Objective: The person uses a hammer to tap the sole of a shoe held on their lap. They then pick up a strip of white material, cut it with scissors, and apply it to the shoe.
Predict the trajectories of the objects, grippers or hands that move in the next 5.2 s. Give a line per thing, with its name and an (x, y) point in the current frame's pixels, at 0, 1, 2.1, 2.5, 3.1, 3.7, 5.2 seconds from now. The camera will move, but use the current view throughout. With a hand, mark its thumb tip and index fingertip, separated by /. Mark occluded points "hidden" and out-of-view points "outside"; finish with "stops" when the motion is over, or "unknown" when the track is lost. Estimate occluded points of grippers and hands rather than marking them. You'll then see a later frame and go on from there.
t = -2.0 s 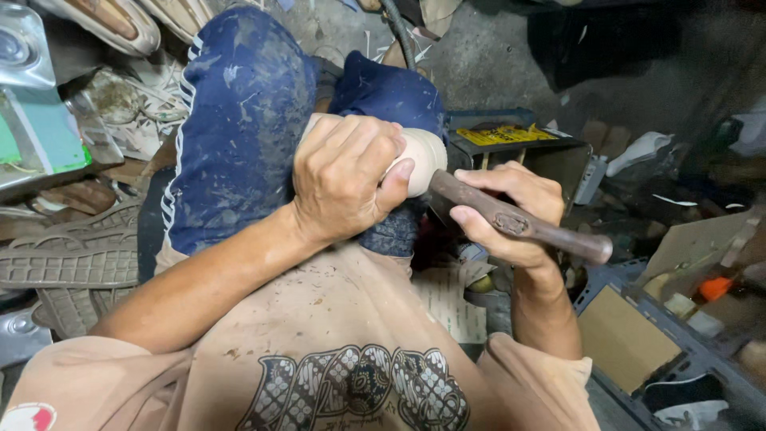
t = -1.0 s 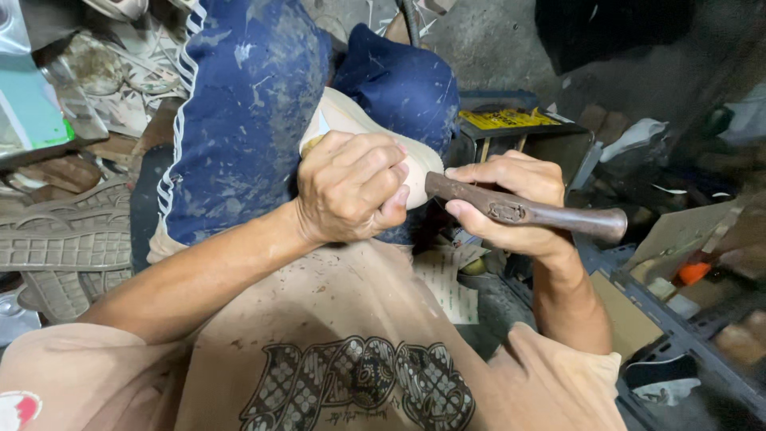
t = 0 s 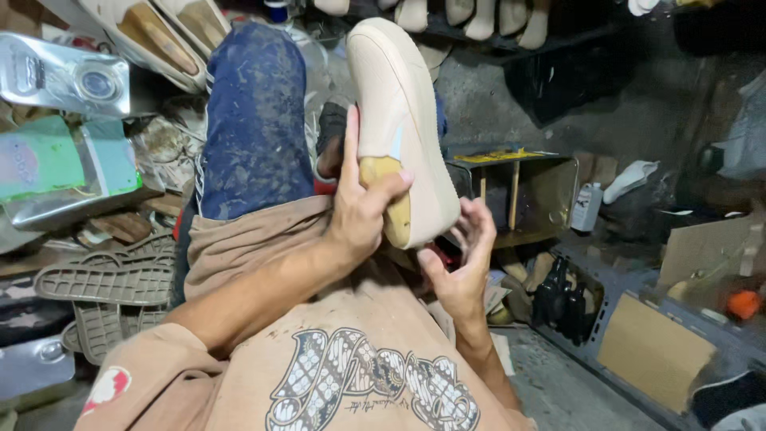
beige slip-on shoe on a last: (401, 134) (408, 245) (440, 215) (460, 228) (423, 264) (408, 246) (480, 210)
left hand: (416, 186)/(352, 119) (396, 173)/(452, 164) (338, 266)/(385, 133) (406, 207)/(461, 203) (420, 172)/(479, 221) (418, 137)/(484, 166) (510, 131)/(549, 175)
right hand: (420, 261)/(465, 211) (464, 286)/(462, 161) (513, 210)/(447, 177) (592, 327)/(495, 268) (508, 361)/(434, 340) (448, 363)/(425, 328) unknown

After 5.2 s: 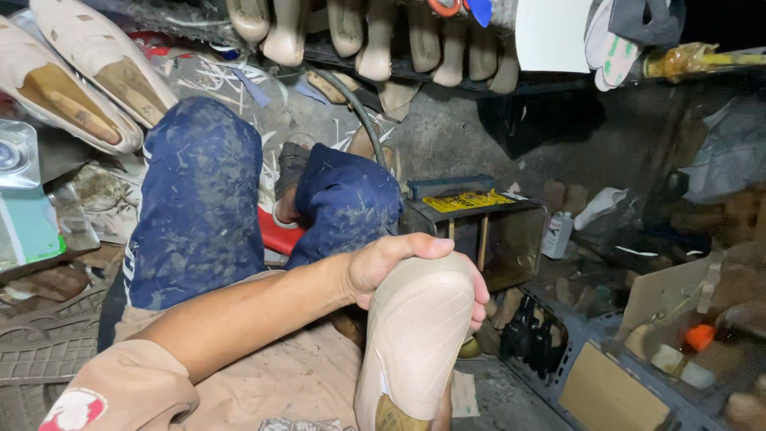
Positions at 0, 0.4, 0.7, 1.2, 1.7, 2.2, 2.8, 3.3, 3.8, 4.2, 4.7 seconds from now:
hammer: (347, 324) (347, 324) (347, 324) (347, 324) (323, 332) hidden hidden hidden hidden hidden hidden
beige slip-on shoe on a last: (413, 341) (412, 329) (389, 335) (269, 218) (283, 215) (352, 251) (302, 251) (288, 263) (302, 276) (294, 275) (306, 257)
left hand: (448, 252)/(489, 301) (416, 244)/(468, 271) (359, 285)/(390, 278) (212, 214)/(299, 202) (223, 219)/(303, 199) (297, 307)/(291, 226) (35, 282)/(44, 267) (116, 222)/(129, 220) (133, 230)/(140, 223) (147, 218)/(152, 221) outside

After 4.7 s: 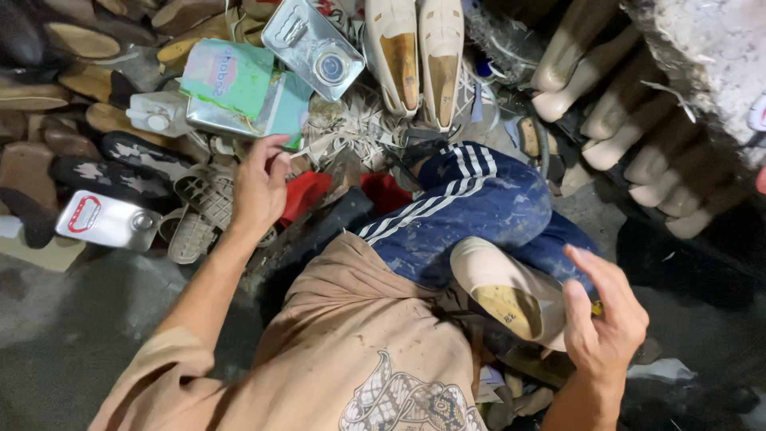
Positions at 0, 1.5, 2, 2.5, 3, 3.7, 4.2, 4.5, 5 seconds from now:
long white strip: (306, 148) (440, 332) (468, 342) (522, 202) (551, 162) (530, 179) (573, 205) (572, 197) (631, 221)
left hand: (285, 163)/(291, 146) (447, 295)/(442, 312) (472, 319)/(489, 319) (549, 181)/(556, 179) (567, 153)/(570, 146) (546, 167)/(549, 161) (594, 196)/(593, 188) (590, 191)/(592, 184) (666, 210)/(663, 203)
right hand: (571, 285)/(569, 260) (490, 303)/(485, 263) (502, 280)/(496, 266) (764, 184)/outside (717, 188)/(702, 191) (720, 279)/(720, 270) (751, 161)/outside outside outside

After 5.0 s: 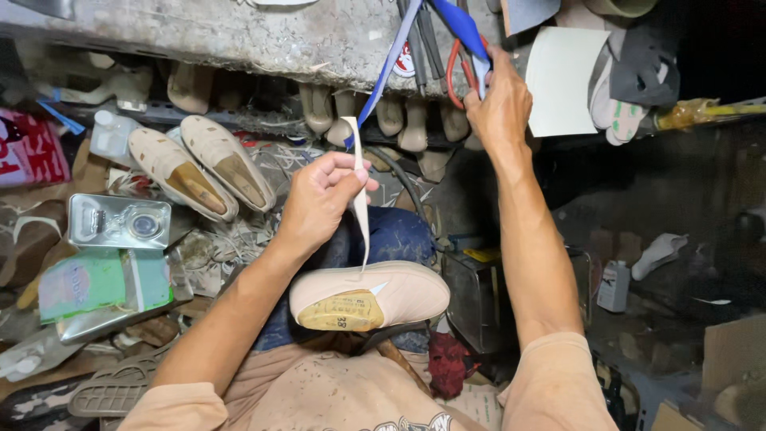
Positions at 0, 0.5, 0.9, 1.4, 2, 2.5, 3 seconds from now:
long white strip: (360, 198) (373, 153) (385, 175) (392, 178) (408, 189) (417, 205) (418, 213)
red-handled scissors: (462, 60) (464, 54) (466, 49) (466, 51) (447, 215) (437, 226) (437, 227)
wide blue material piece: (462, 29) (336, 35) stops
left hand: (370, 176)/(373, 170) (379, 131)/(382, 128) (395, 159)/(399, 147) (402, 161)/(406, 146) (418, 177)/(414, 167) (422, 207)/(422, 192) (418, 217)/(422, 199)
right hand: (479, 95)/(488, 53) (443, 17)/(448, 13) (484, 106)/(490, 53) (462, 105)/(483, 50) (444, 238)/(422, 228) (430, 258)/(416, 262) (436, 260)/(418, 262)

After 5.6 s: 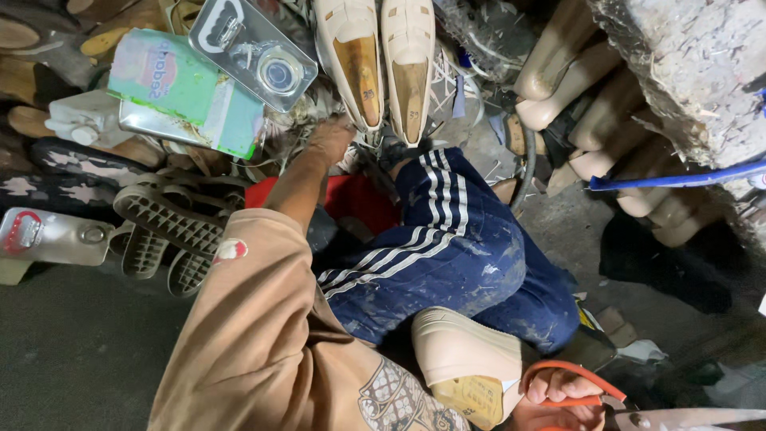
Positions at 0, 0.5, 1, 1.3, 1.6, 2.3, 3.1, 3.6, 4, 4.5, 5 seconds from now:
red-handled scissors: hidden hidden (615, 414) (605, 426) (623, 400) outside (541, 387) outside outside stops
pointed white scrap piece: hidden (345, 123) (322, 118) (321, 140) (357, 176) outside (603, 377) (524, 320) (470, 346) (487, 305) (488, 311)
left hand: (349, 154)/(353, 145) (345, 133)/(343, 125) (326, 127)/(325, 122) (318, 154)/(320, 141) (358, 197)/(353, 178) outside/(610, 418) (605, 392)/(598, 360) (517, 338)/(531, 287) (474, 359)/(497, 323) (275, 101)/(280, 85) (290, 91)/(274, 80)

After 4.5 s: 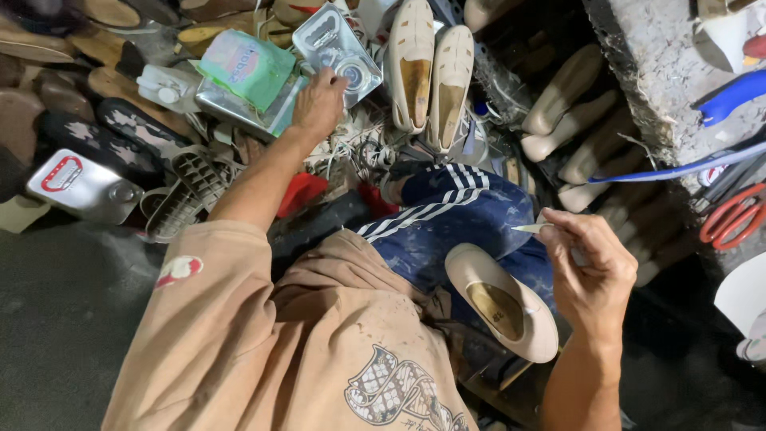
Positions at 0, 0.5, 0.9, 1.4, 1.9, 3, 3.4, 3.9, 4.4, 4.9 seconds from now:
pointed white scrap piece: (530, 229) (529, 237) (527, 235) (526, 241) (534, 240) (530, 261) (499, 283) (452, 345) (430, 349) (423, 338)
silver rectangular tin can: (336, 53) (336, 53) (336, 53) (336, 53) (336, 53) (337, 82) (333, 96) (336, 311) (368, 330) (363, 321)
clear round can cap: (349, 75) (342, 82) (346, 80) (340, 74) (320, 56) (339, 74) (329, 81) (341, 286) (399, 346) (401, 340)
left hand: (343, 100)/(349, 89) (352, 98)/(339, 89) (360, 101)/(343, 83) (348, 87)/(329, 74) (314, 67)/(301, 45) (305, 99)/(340, 48) (307, 144)/(314, 57) (305, 353)/(319, 286) (358, 368)/(406, 352) (372, 370)/(415, 346)
right hand: (547, 235)/(548, 222) (544, 242)/(547, 230) (544, 241)/(545, 230) (539, 246)/(543, 232) (551, 244)/(553, 231) (550, 272)/(547, 271) (507, 296)/(516, 278) (467, 356)/(480, 357) (438, 362)/(439, 367) (432, 354)/(431, 353)

